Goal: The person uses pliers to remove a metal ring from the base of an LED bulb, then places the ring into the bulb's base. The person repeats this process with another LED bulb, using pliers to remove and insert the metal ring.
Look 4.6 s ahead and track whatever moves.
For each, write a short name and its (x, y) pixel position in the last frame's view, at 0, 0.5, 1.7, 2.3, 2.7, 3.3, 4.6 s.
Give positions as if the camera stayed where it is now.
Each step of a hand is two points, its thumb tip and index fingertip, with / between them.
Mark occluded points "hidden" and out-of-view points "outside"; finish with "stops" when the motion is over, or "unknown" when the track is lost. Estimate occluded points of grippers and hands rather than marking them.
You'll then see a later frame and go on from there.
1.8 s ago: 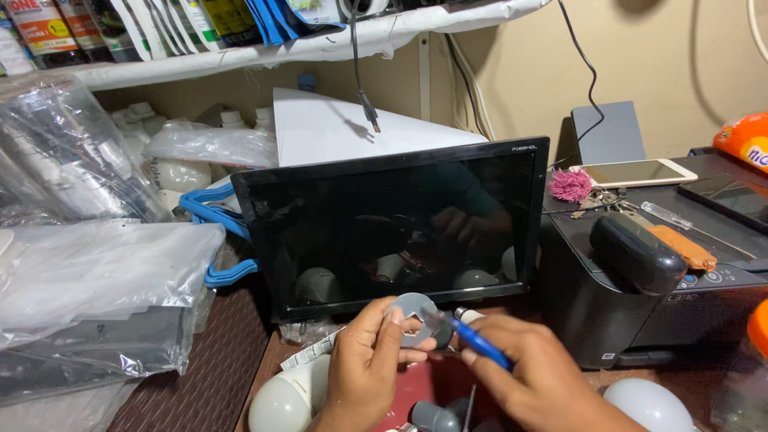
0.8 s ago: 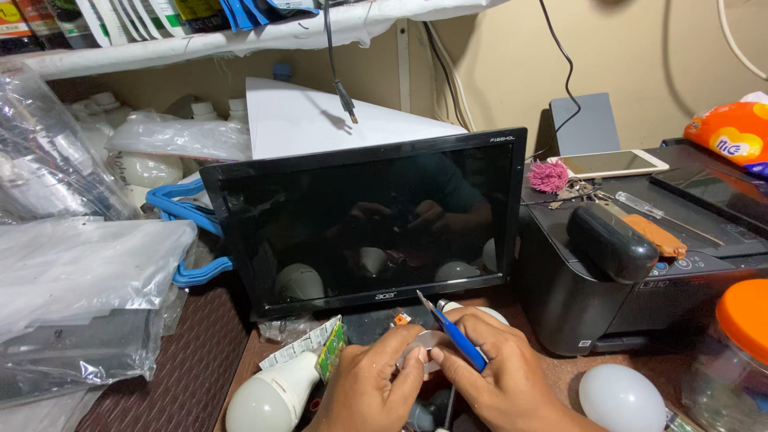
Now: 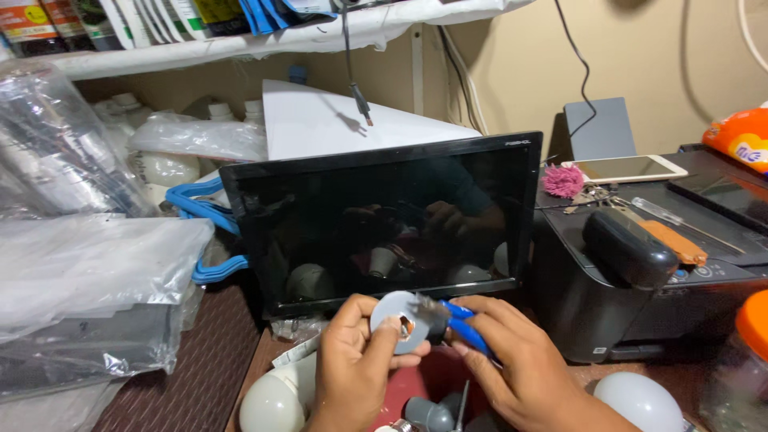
round aluminium LED plate with centre hole: (401, 322) (406, 329) (412, 335) (406, 334) (411, 335) (411, 334) (407, 323)
blue-handled cutting pliers: (456, 323) (457, 324) (461, 333) (455, 337) (459, 337) (459, 338) (469, 342)
left hand: (394, 316)/(402, 315) (407, 342)/(405, 309) (434, 368)/(408, 299) (406, 326)/(404, 299) (413, 334)/(411, 302) (410, 330)/(412, 301) (412, 321)/(415, 306)
right hand: (462, 353)/(454, 328) (478, 352)/(470, 320) (459, 360)/(482, 336) (472, 360)/(478, 337) (476, 362)/(482, 339) (471, 361)/(480, 337) (470, 362)/(479, 347)

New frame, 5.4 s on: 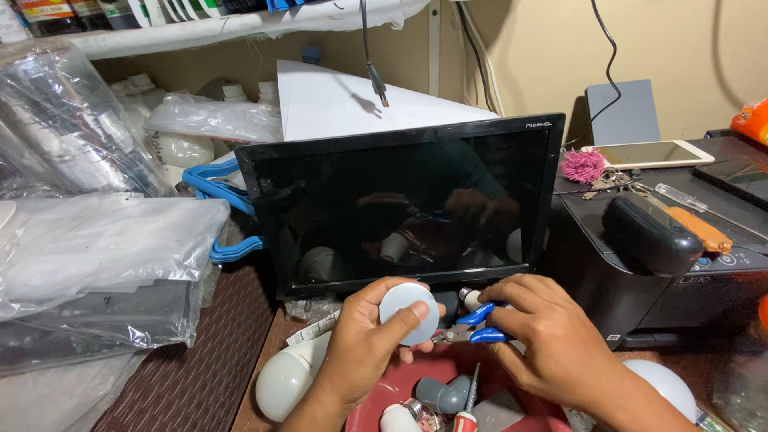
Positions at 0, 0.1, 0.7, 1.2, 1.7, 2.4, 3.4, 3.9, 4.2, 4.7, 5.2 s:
round aluminium LED plate with centre hole: (409, 313) (411, 314) (420, 318) (418, 320) (412, 326) (410, 328) (416, 341) (416, 322) (418, 319) (414, 322) (418, 332)
blue-handled cutting pliers: (475, 328) (476, 326) (467, 326) (462, 326) (455, 327) (449, 337) (456, 357) (450, 329) (450, 338) (449, 347) (468, 362)
left hand: (420, 304)/(427, 294) (435, 320)/(431, 304) (397, 284)/(434, 273) (402, 292)/(420, 266) (377, 288)/(433, 299) (377, 290)/(432, 301) (396, 289)/(449, 308) (394, 303)/(441, 289) (404, 323)/(436, 288) (414, 339)/(436, 289) (384, 319)/(428, 271)
right hand: (491, 345)/(486, 324) (494, 347)/(485, 318) (487, 349)/(493, 325) (494, 342)/(491, 317) (478, 348)/(481, 322) (470, 362)/(475, 335) (451, 379)/(459, 371) (458, 354)/(465, 324) (458, 366)/(464, 331) (449, 374)/(458, 355) (457, 385)/(467, 386)

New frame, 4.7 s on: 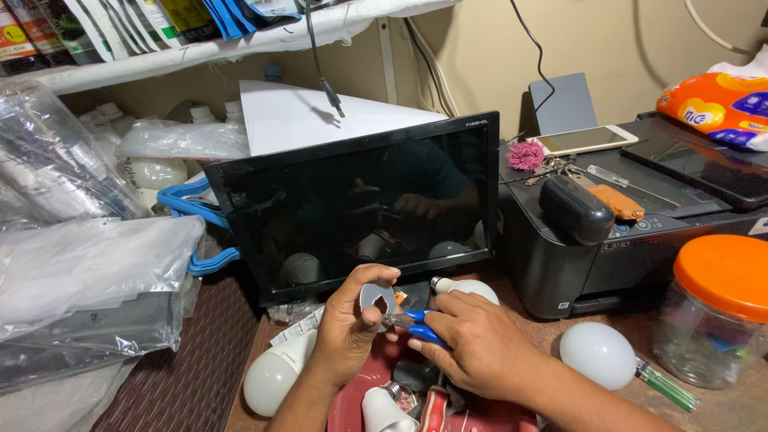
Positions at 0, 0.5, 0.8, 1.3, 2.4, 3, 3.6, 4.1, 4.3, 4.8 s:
round aluminium LED plate with centre hole: (377, 305) (382, 313) (386, 315) (381, 303) (413, 317) (418, 306) (404, 307) (390, 308) (392, 307) (392, 299)
blue-handled cutting pliers: (414, 325) (429, 335) (421, 337) (440, 297) (446, 274) (453, 265) (455, 275) (436, 294) (436, 294) (430, 304)
left hand: (374, 317)/(399, 275) (346, 302)/(391, 260) (366, 280)/(414, 294) (341, 286)/(381, 286) (405, 312)/(418, 310) (409, 321)/(419, 292) (390, 296)/(402, 287) (378, 294)/(390, 290) (379, 295)/(391, 291) (379, 290)/(391, 285)
right hand: (414, 348)/(423, 331) (419, 355)/(431, 356) (417, 359)/(419, 346) (424, 326)/(429, 301) (434, 302)/(420, 303) (438, 290)/(430, 291) (443, 294)/(433, 287) (448, 317)/(441, 290) (448, 318)/(444, 291) (435, 330)/(435, 303)

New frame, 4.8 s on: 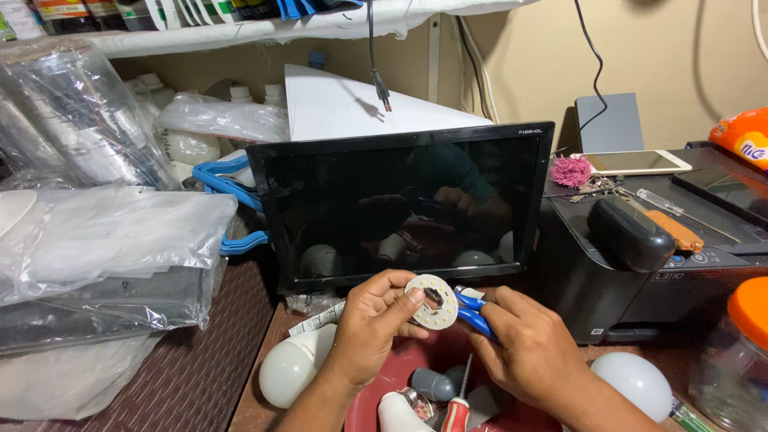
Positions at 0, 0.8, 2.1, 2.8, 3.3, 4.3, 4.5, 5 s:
round aluminium LED plate with centre hole: (431, 301) (429, 298) (438, 302) (437, 304) (415, 297) (446, 318) (448, 324) (445, 332)
blue-handled cutting pliers: (468, 311) (464, 304) (473, 311) (472, 320) (482, 299) (482, 288) (481, 290) (473, 304)
left hand: (419, 290)/(429, 286) (416, 288)/(426, 283) (422, 291)/(434, 288) (422, 293)/(434, 285) (404, 292)/(415, 273) (441, 315)/(449, 305) (448, 323)/(454, 309) (451, 329)/(452, 330)
right hand: (471, 338)/(474, 311) (467, 331)/(469, 300) (467, 334)/(469, 304) (460, 336)/(461, 314) (475, 317)/(472, 301) (467, 325)/(463, 325) (465, 327)/(463, 324) (457, 338)/(454, 319)

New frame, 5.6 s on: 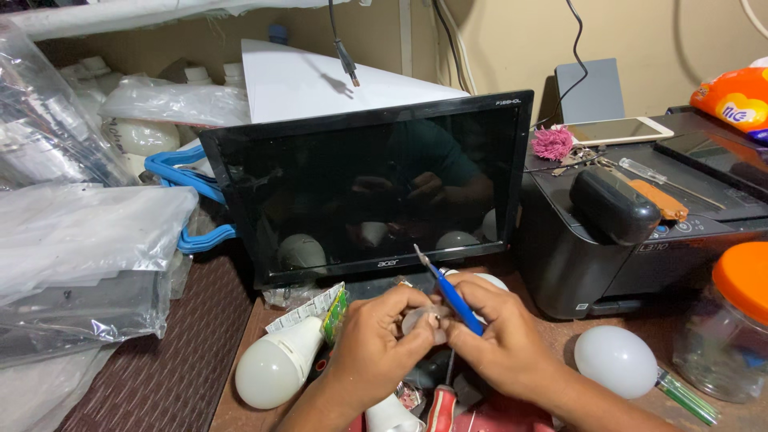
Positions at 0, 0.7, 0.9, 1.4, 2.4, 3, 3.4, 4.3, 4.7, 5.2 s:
round aluminium LED plate with centre hole: (425, 324) (428, 319) (407, 301) (386, 289) (402, 285) (402, 295) (405, 293) (382, 277) (392, 287) (406, 293)
blue-handled cutting pliers: (451, 293) (452, 286) (473, 272) (446, 287) (450, 280) (453, 314) (450, 308) (463, 289) (450, 293) (448, 302)
left hand: (430, 320)/(433, 313) (431, 319)/(440, 314) (408, 296)/(411, 287) (382, 275)/(395, 256) (401, 297)/(399, 240) (410, 327)/(413, 256) (419, 331)/(417, 257) (378, 288)/(384, 235) (382, 286)/(394, 259) (401, 299)/(390, 293)
right hand: (445, 326)/(435, 298) (443, 320)/(435, 308) (469, 299)/(454, 276) (461, 316)/(461, 288) (463, 310)/(469, 280) (474, 317)/(472, 356) (463, 317)/(432, 327) (468, 307)/(451, 306) (453, 322)/(453, 292) (443, 331)/(445, 298)

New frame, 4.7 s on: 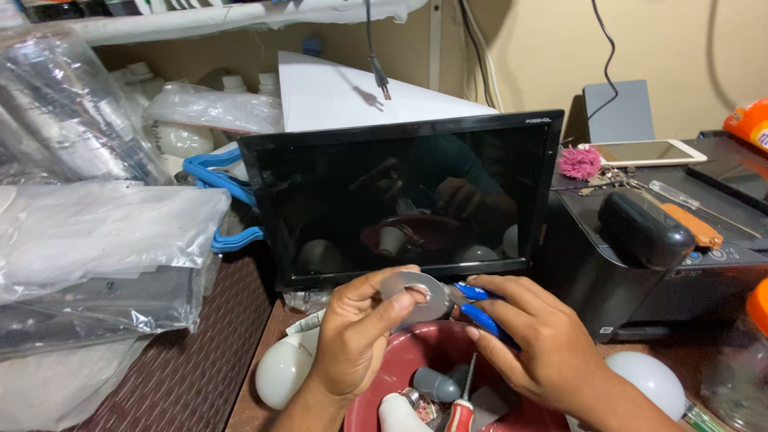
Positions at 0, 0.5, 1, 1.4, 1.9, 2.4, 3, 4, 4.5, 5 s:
round aluminium LED plate with centre hole: (414, 296) (428, 303) (429, 313) (432, 313) (436, 319) (437, 307) (438, 312) (439, 320) (438, 304) (425, 295)
blue-handled cutting pliers: (470, 306) (469, 314) (471, 321) (474, 333) (476, 342) (472, 338) (476, 347) (479, 345) (474, 339) (470, 318)
left hand: (405, 295)/(417, 269) (423, 309)/(412, 303) (427, 320)/(406, 319) (426, 324)/(416, 320) (406, 297)/(421, 316) (409, 302)/(425, 316) (409, 310)/(428, 313) (411, 311)/(426, 317) (410, 310)/(426, 308) (403, 303)/(413, 296)
right hand: (473, 335)/(474, 305) (463, 343)/(466, 311) (461, 345)/(465, 315) (461, 349)/(465, 326) (460, 358)/(445, 327) (461, 354)/(460, 322) (470, 362)/(450, 334) (471, 367)/(453, 341) (468, 358)/(450, 325) (470, 346)/(462, 316)

